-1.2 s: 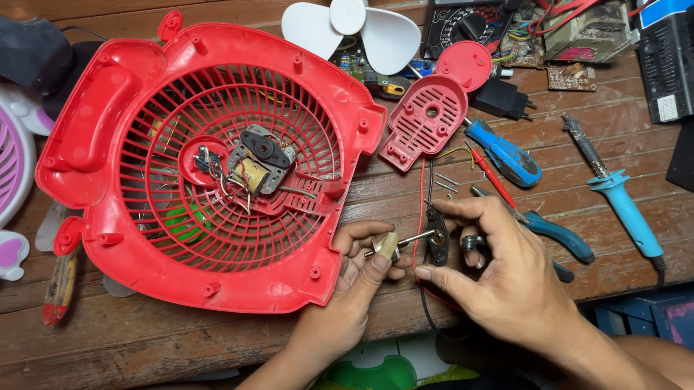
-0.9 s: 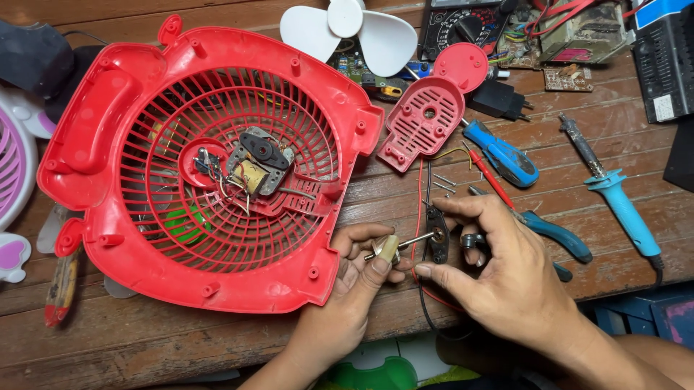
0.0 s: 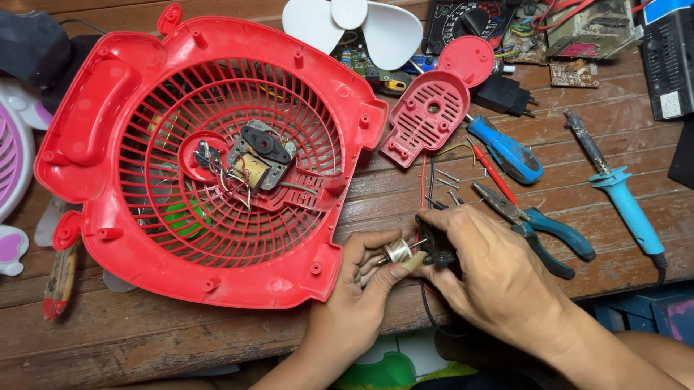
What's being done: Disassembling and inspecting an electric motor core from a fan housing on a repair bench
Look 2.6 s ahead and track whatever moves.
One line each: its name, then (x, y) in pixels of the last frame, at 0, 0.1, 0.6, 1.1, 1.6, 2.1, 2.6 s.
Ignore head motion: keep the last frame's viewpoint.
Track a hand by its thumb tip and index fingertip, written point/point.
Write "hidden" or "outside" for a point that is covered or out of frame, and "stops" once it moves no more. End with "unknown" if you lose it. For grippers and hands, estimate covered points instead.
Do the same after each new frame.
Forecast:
black motor bearing bracket: (433, 245) (425, 249) (406, 247) (410, 252) (409, 254) stops
left hand: (405, 265)/(397, 238) (401, 263)/(401, 238) (394, 255)/(386, 230) (399, 259)/(391, 244) (400, 261)/(386, 247) stops
right hand: (422, 261)/(426, 218) (402, 282)/(412, 222) (399, 299)/(414, 211) (405, 291)/(404, 216) (405, 292)/(402, 221) (399, 292)/(402, 219) (396, 295)/(402, 220)

